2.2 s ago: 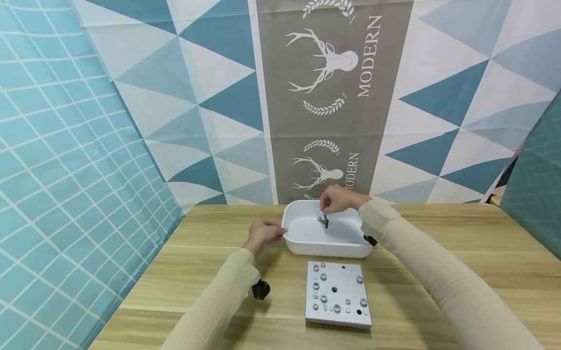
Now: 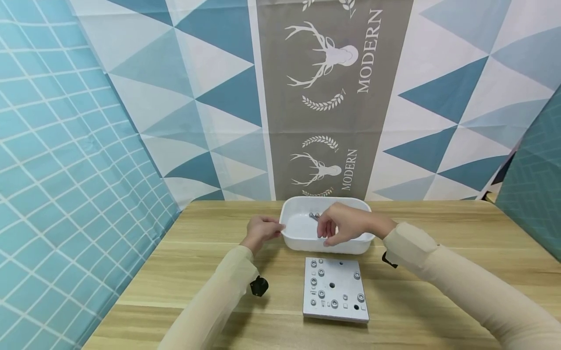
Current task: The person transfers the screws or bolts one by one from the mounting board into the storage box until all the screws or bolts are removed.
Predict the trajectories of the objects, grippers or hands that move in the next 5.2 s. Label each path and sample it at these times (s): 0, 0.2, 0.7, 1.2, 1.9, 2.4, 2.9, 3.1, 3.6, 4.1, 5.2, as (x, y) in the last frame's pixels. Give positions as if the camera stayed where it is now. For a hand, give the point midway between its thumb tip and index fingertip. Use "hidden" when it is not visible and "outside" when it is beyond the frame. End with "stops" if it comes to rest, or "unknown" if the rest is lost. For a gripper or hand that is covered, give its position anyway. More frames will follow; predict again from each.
small silver bolt: (345, 297) (345, 297) (345, 297) (345, 297) (344, 296) (344, 295) (344, 296) (344, 297) (344, 297) (344, 295) (344, 280)
right hand: (319, 244) (322, 251) (330, 270) (333, 281) (338, 297) (340, 302) (340, 302) (340, 301) (342, 300) (341, 298) (340, 282)

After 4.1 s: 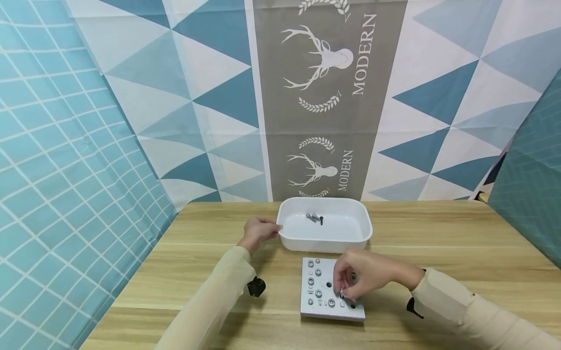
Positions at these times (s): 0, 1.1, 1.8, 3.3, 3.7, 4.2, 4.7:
small silver bolt: (341, 294) (341, 279) (337, 260) (326, 243) (325, 237) (322, 229) (319, 223)
right hand: (338, 297) (337, 280) (333, 259) (323, 242) (322, 236) (319, 228) (316, 221)

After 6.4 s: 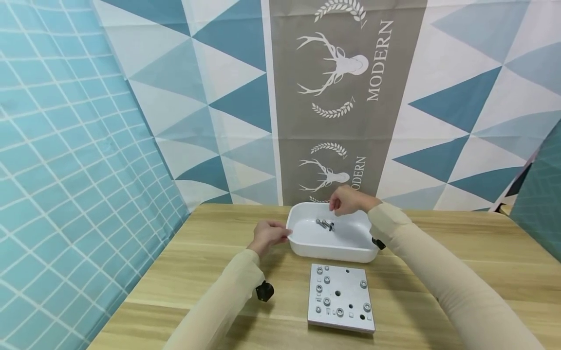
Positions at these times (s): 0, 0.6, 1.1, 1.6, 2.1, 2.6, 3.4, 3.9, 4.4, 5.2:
right hand: (332, 212) (336, 219) (339, 226) (337, 235) (334, 245) (336, 259) (339, 298) (338, 315) stops

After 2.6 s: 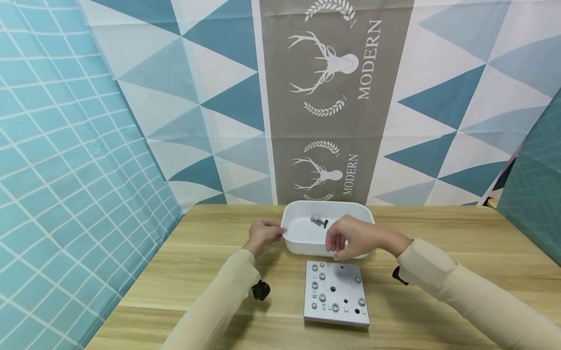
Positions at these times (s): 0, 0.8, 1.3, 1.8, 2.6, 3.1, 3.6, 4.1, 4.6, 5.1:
large silver bolt: (335, 307) (335, 307) (335, 307) (335, 308) (335, 306) (334, 305) (335, 302) (336, 291) (337, 275) (338, 259)
right hand: (330, 256) (333, 294) (333, 311) (331, 313) (332, 309) (331, 308) (332, 304) (334, 294) (332, 277) (333, 262)

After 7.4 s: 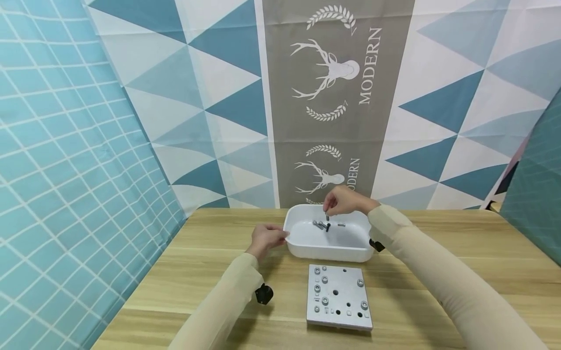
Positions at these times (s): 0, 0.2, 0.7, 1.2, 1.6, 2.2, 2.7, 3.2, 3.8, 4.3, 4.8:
large silver bolt: (327, 217) (322, 234) stops
right hand: (324, 214) (322, 211) (324, 219) (325, 234) (322, 251) (320, 272) (319, 271) (318, 271) (318, 269) (320, 266) (323, 262)

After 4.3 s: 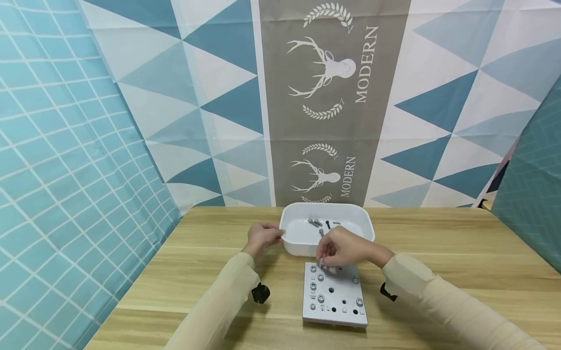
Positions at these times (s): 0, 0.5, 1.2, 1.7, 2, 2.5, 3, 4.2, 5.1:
small silver bolt: (320, 263) (322, 261) (323, 257) (323, 248) (323, 242) (324, 233) (323, 226) (320, 214) (318, 222)
right hand: (316, 264) (319, 261) (321, 255) (320, 246) (321, 241) (321, 232) (321, 226) (318, 211) (320, 215)

